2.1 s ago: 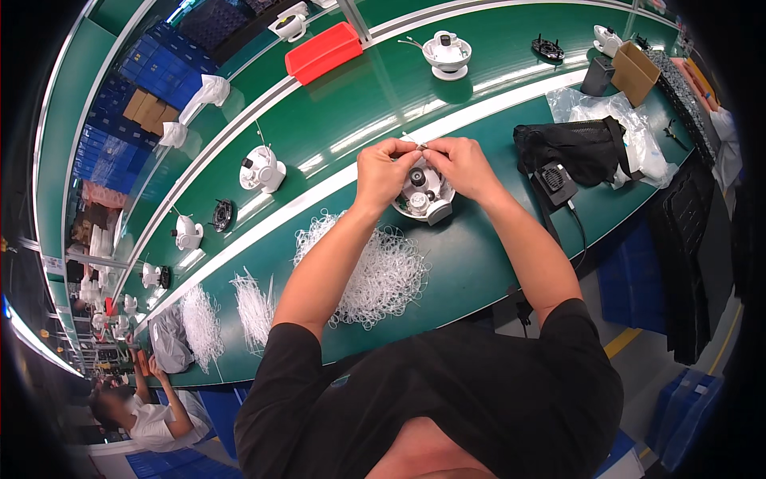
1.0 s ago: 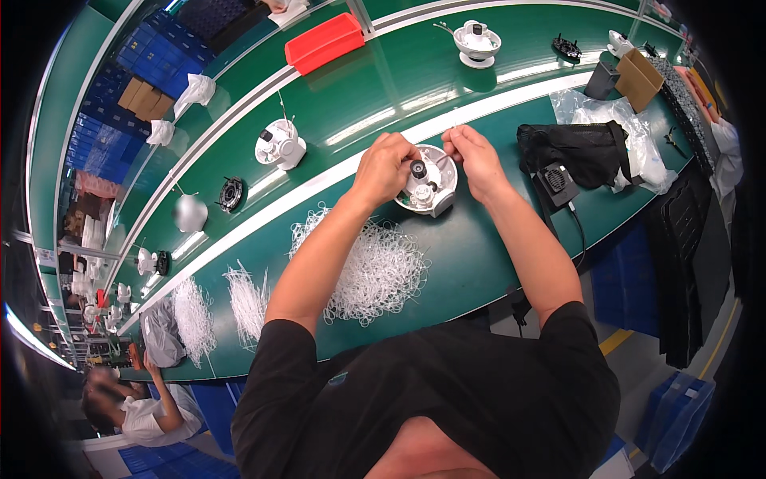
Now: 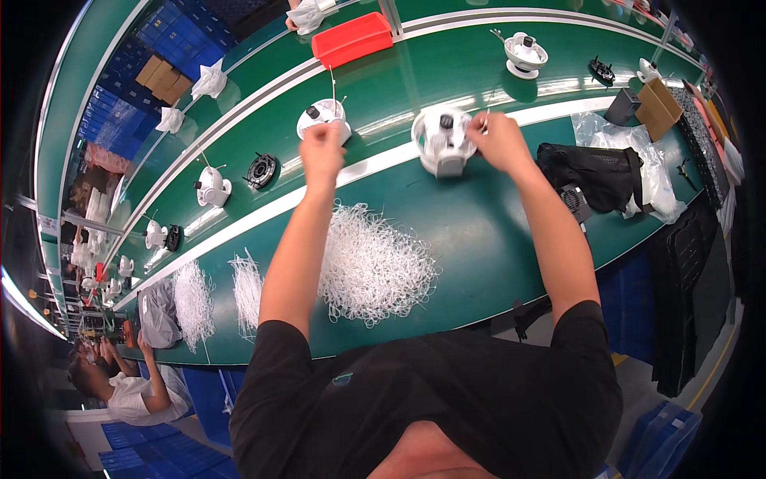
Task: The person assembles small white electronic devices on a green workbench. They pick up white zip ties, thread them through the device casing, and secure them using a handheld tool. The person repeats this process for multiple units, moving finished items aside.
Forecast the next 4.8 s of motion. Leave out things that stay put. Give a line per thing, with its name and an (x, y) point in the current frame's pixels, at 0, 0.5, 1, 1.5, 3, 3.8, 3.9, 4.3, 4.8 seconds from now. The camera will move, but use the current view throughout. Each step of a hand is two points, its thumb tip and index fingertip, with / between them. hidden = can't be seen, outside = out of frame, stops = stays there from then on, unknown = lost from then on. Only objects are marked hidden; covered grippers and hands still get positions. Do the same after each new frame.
white round device casing: (444, 140) (592, 79) stops
white round device casing: (324, 121) (331, 116) (434, 170) (450, 184) (468, 174) (495, 167) (494, 167) (489, 169) (477, 173)
thin white tie loop: hidden hidden hidden hidden (422, 125) (444, 134) (447, 134) (443, 141) hidden
left hand: (339, 123)/(335, 132) (321, 129)/(327, 127) (402, 171)/(412, 166) (382, 200)/(374, 190) (409, 123)/(408, 121) (437, 129)/(433, 126) (443, 134)/(438, 131) (442, 149)/(438, 146) (442, 164)/(438, 161)
right hand: (471, 131)/(471, 133) (477, 96)/(493, 85) (454, 143)/(450, 137) (474, 140)/(464, 139) (451, 145)/(449, 146) (450, 144)/(446, 147) (450, 143)/(446, 147) (453, 138)/(448, 141) (450, 162)/(453, 155)

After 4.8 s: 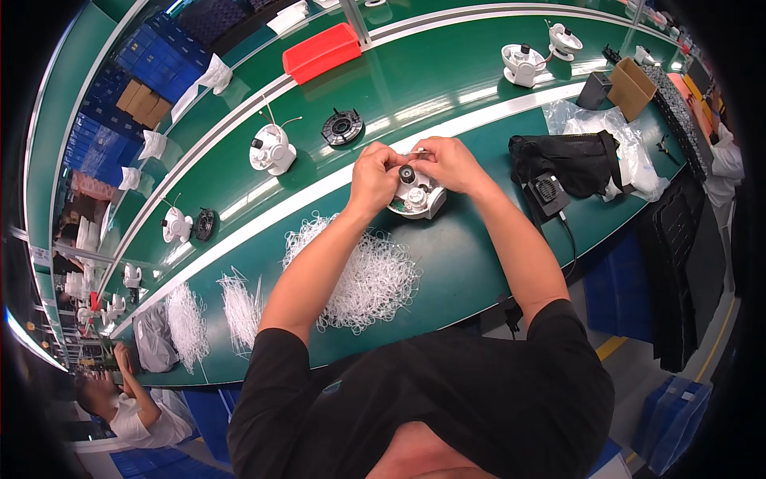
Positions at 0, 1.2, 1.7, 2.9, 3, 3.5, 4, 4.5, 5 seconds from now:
white round device casing: (415, 189) (454, 90) stops
white round device casing: (272, 150) (296, 133) (350, 150) (389, 188) (390, 188) (394, 188) (394, 188) (400, 179) (386, 184)
thin white tie loop: hidden hidden hidden hidden hidden hidden (381, 239) (381, 134) (399, 140)
left hand: (406, 169)/(402, 166) (287, 144)/(297, 146) (344, 163)/(354, 157) (385, 239)/(388, 232) (384, 238)/(387, 232) (380, 249)/(382, 236) (375, 237)/(375, 229) (365, 140)/(369, 133) (395, 141)/(394, 143)
right hand: (413, 166)/(416, 159) (434, 102)/(444, 96) (384, 135)/(386, 132) (423, 141)/(418, 140) (423, 141)/(418, 140) (423, 141)/(418, 139) (422, 142)/(417, 140) (407, 144)/(405, 141) (409, 146)/(409, 145)

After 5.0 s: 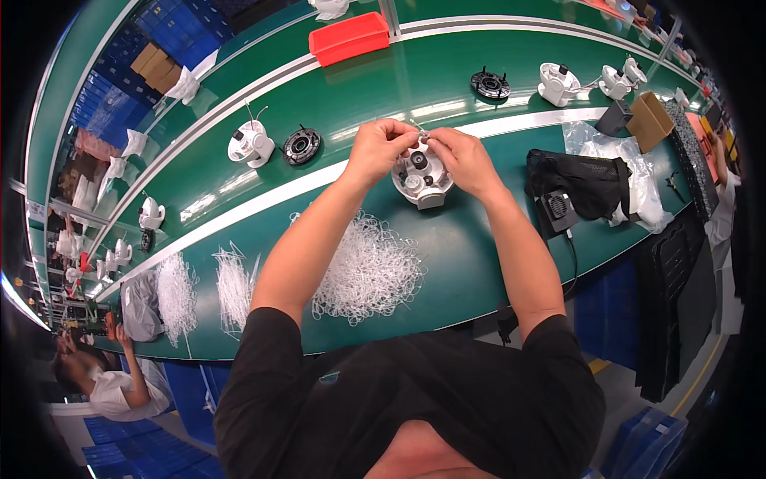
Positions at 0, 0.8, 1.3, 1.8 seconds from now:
left hand: (417, 136)/(416, 138) (412, 157)/(414, 153) (410, 158)/(409, 156) (406, 159)/(395, 155)
right hand: (432, 143)/(431, 142) (449, 132)/(442, 138) (428, 162)/(429, 154) (461, 134)/(457, 128)

